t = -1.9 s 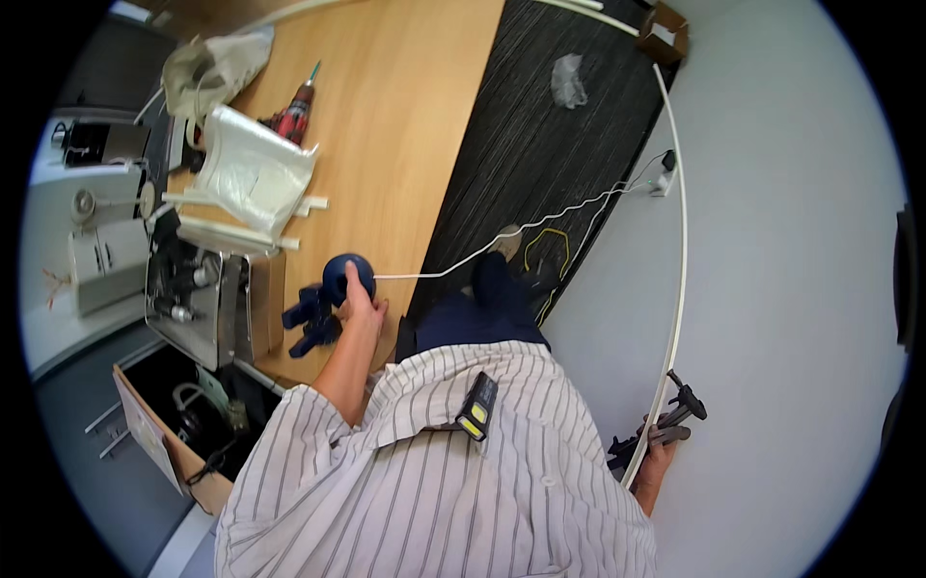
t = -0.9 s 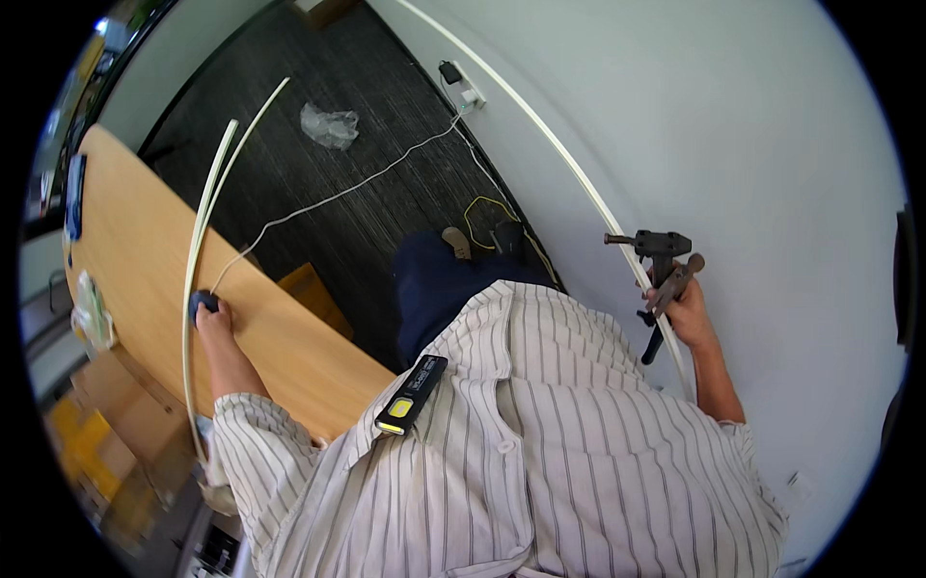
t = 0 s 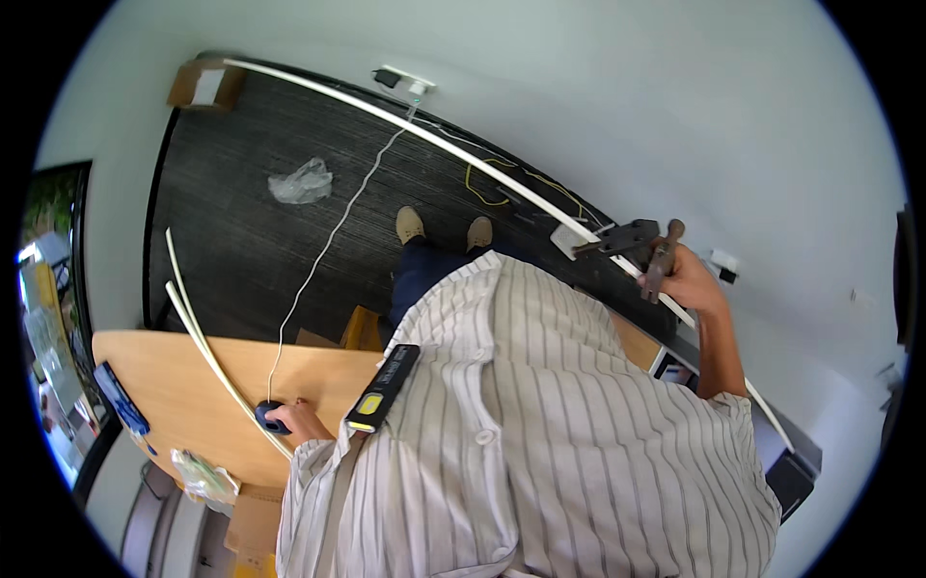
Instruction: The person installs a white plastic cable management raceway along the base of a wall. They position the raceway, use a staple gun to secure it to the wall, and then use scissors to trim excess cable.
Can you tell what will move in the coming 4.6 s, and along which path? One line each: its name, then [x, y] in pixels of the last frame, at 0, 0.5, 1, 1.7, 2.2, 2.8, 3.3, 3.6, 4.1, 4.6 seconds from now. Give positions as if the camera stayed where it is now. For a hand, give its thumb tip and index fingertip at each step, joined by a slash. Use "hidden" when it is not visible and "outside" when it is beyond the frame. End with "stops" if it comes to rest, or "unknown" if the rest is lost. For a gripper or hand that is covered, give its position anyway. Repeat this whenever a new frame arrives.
long white plastic cable raceway: [567, 221] [641, 302] [592, 273] [491, 184] [435, 153] [500, 140] [512, 118] [510, 120] [501, 136] [532, 163]
dark grey staple gun: [629, 238] [535, 241] [499, 218] [493, 206] [613, 317] [575, 388] [547, 410] [541, 412] [548, 422] [557, 419]
claw hammer with black handle: [658, 267] [583, 247] [525, 212] [503, 207] [599, 360] [552, 408] [513, 426] [509, 425] [527, 431] [539, 429]
left hand: [268, 414]/[281, 411] [353, 220]/[368, 225] [339, 139]/[344, 132] [165, 166]/[163, 165] [247, 140]/[250, 140] [355, 75]/[365, 78] [425, 54]/[436, 67] [435, 61]/[448, 73] [434, 87]/[445, 95] [493, 118]/[501, 125]
right hand: [643, 283]/[643, 250] [593, 272]/[590, 265] [542, 242]/[533, 232] [518, 245]/[517, 236] [602, 335]/[595, 338] [562, 397]/[560, 395] [533, 412]/[526, 412] [530, 413]/[523, 417] [536, 419]/[542, 441] [526, 384]/[549, 387]

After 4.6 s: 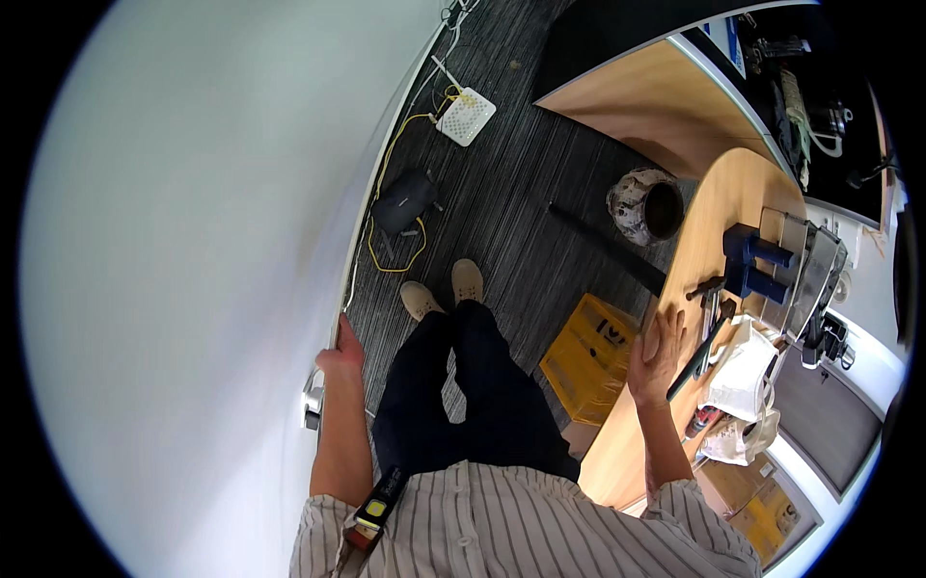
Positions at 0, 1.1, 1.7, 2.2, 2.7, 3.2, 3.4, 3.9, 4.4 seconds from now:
long white plastic cable raceway: [356, 253] [367, 177] [374, 160] [375, 142] [384, 141] [379, 153] [390, 153] [364, 207] [355, 222]
left hand: [315, 336]/[320, 315] [339, 234]/[346, 216] [344, 205]/[352, 193] [350, 171]/[358, 161] [360, 164]/[368, 149] [364, 156]/[371, 142] [376, 158]/[387, 150] [370, 157]/[377, 154] [322, 303]/[323, 297]
right hand: [644, 339]/[661, 310] [649, 347]/[671, 319] [650, 352]/[671, 321] [655, 346]/[684, 322] [669, 348]/[694, 327] [483, 179]/[489, 172] [407, 148]/[411, 142] [392, 102]/[389, 107] [431, 36]/[426, 41]

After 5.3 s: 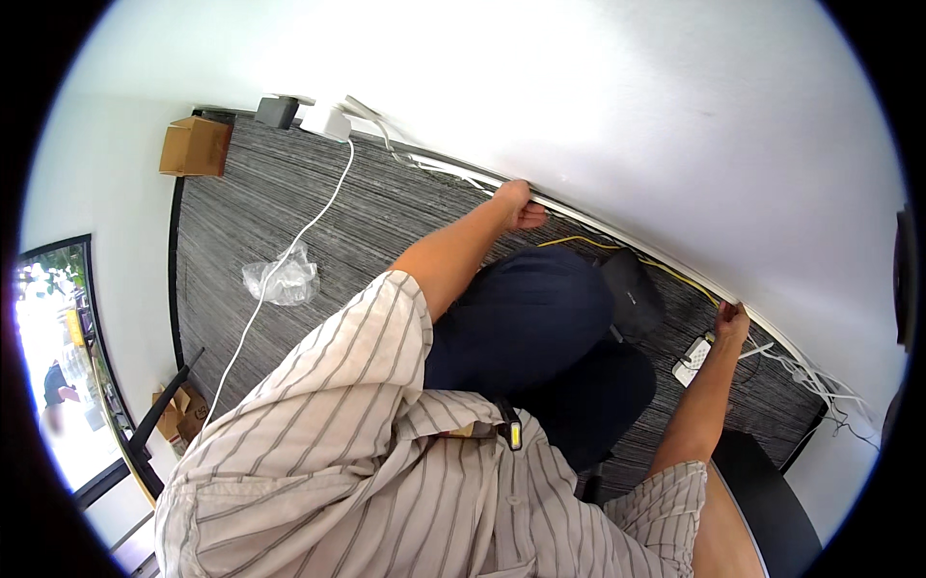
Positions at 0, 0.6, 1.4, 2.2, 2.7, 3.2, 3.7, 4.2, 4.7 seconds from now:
long white plastic cable raceway: [622, 237] [602, 233] [608, 234] [640, 253] [632, 245] [631, 244] [638, 248] [634, 265] [592, 227]
left hand: [527, 186]/[538, 195] [495, 179]/[499, 197] [485, 172]/[490, 176] [460, 174]/[471, 177] [459, 175]/[468, 177] [472, 179]/[483, 184] [480, 184]/[491, 188] [512, 194]/[522, 200] [475, 190]/[480, 198]
right hand: [742, 301]/[735, 298] [710, 289]/[706, 289] [708, 290]/[703, 288] [686, 274]/[692, 274] [691, 278]/[693, 275] [694, 274]/[697, 276] [704, 283]/[706, 279] [659, 282]/[658, 278] [617, 222]/[608, 223]

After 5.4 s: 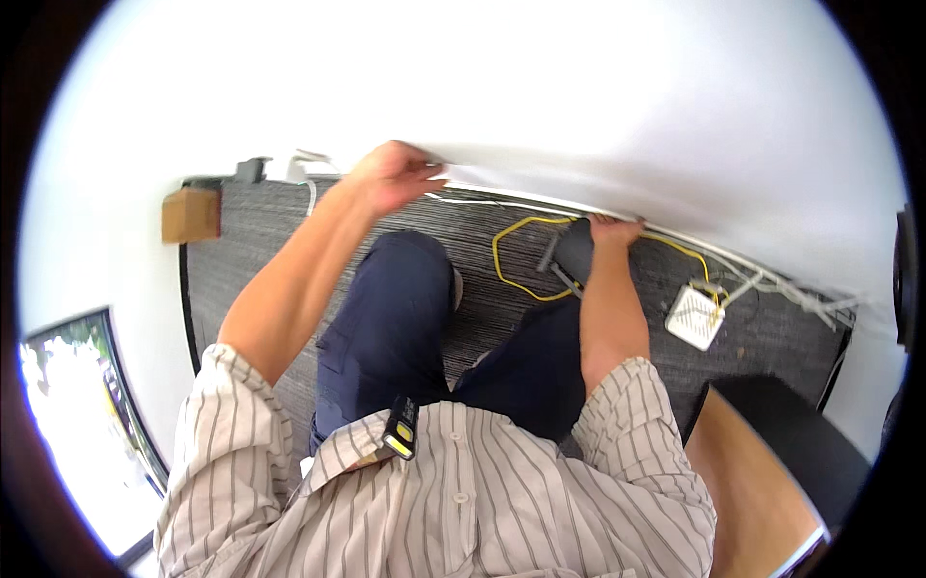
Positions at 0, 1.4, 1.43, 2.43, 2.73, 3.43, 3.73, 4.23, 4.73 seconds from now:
long white plastic cable raceway: [586, 208] [461, 198] [460, 198] [467, 208] [469, 208] [474, 207] [466, 209] [480, 206] [506, 200]
left hand: [425, 152]/[432, 151] [504, 152]/[494, 160] [504, 152]/[494, 161] [519, 149]/[502, 164] [527, 150]/[509, 156] [536, 170]/[528, 166] [552, 152]/[543, 154] [537, 150]/[521, 145] [504, 147]/[503, 156]
right hand: [646, 213]/[621, 202] [459, 159]/[498, 161] [457, 160]/[497, 164] [450, 172]/[475, 168] [453, 175]/[473, 168] [458, 176]/[471, 167] [454, 177]/[462, 167] [471, 168]/[475, 158] [513, 164]/[509, 152]

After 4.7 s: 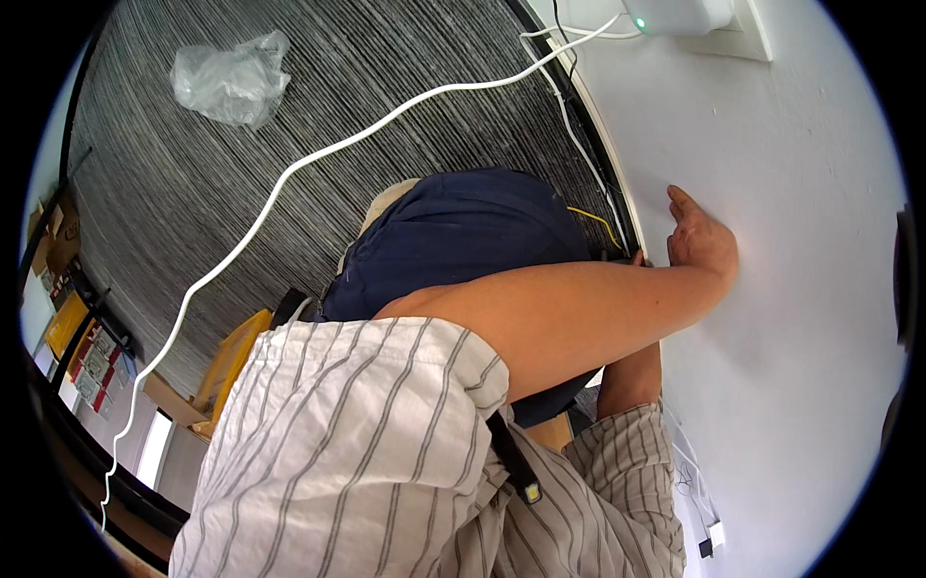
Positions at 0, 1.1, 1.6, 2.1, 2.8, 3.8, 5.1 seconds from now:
long white plastic cable raceway: [635, 221] [620, 221] [614, 214] [645, 222] [630, 239] [621, 228] [624, 222]
dark grey staple gun: hidden hidden hidden hidden hidden outside [651, 310]
left hand: [705, 231]/[682, 211] [582, 150]/[579, 149] [585, 125]/[581, 128] [595, 88]/[595, 95] [606, 107]/[603, 113] [600, 110]/[600, 120] [590, 144]/[591, 146]
right hand: [679, 223]/[677, 200] [628, 235]/[621, 221] [628, 216]/[626, 203] [646, 232]/[642, 225] [653, 573]/[645, 572] outside [644, 341]/[655, 340]

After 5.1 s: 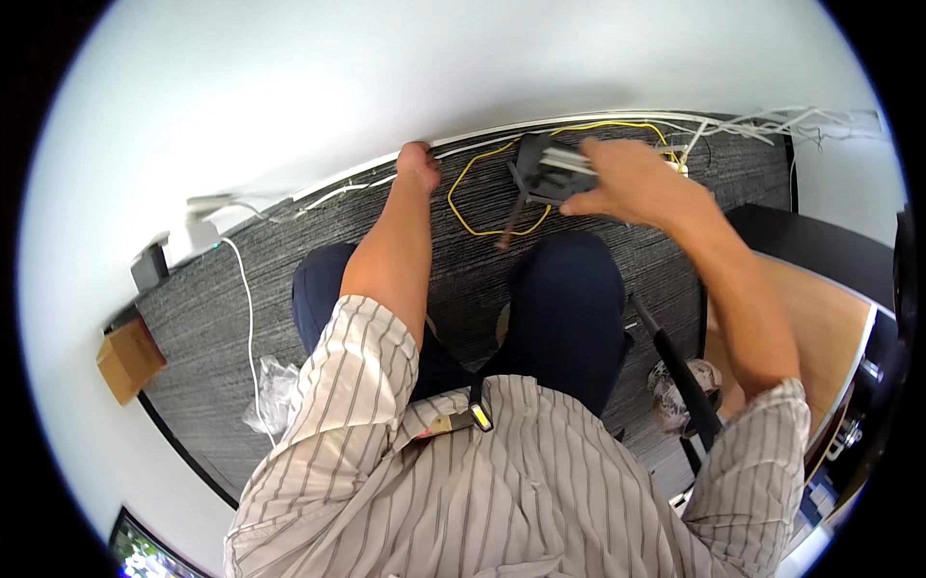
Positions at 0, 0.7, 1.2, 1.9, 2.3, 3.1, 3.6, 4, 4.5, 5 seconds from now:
long white plastic cable raceway: [514, 127] [520, 124] [516, 125] [500, 127] [490, 128] [503, 125] [493, 128] [491, 129] [505, 124] [494, 126]
dark grey staple gun: [554, 169] [452, 156] [442, 148] [450, 137] [440, 138] [451, 143] [441, 146] [361, 173] [323, 192] [299, 204]
left hand: [426, 145]/[428, 146] [416, 153]/[422, 152] [413, 150]/[423, 148] [440, 155]/[439, 145] [431, 154]/[429, 148] [443, 164]/[439, 150] [438, 162]/[429, 148] [375, 182]/[368, 171] [351, 187]/[339, 183] [328, 197]/[317, 191]
right hand: [583, 191]/[599, 168] [474, 162]/[473, 160] [445, 157]/[449, 156] [426, 177]/[428, 172] [416, 177]/[420, 173] [484, 135]/[480, 142] [494, 124]/[487, 123] stops

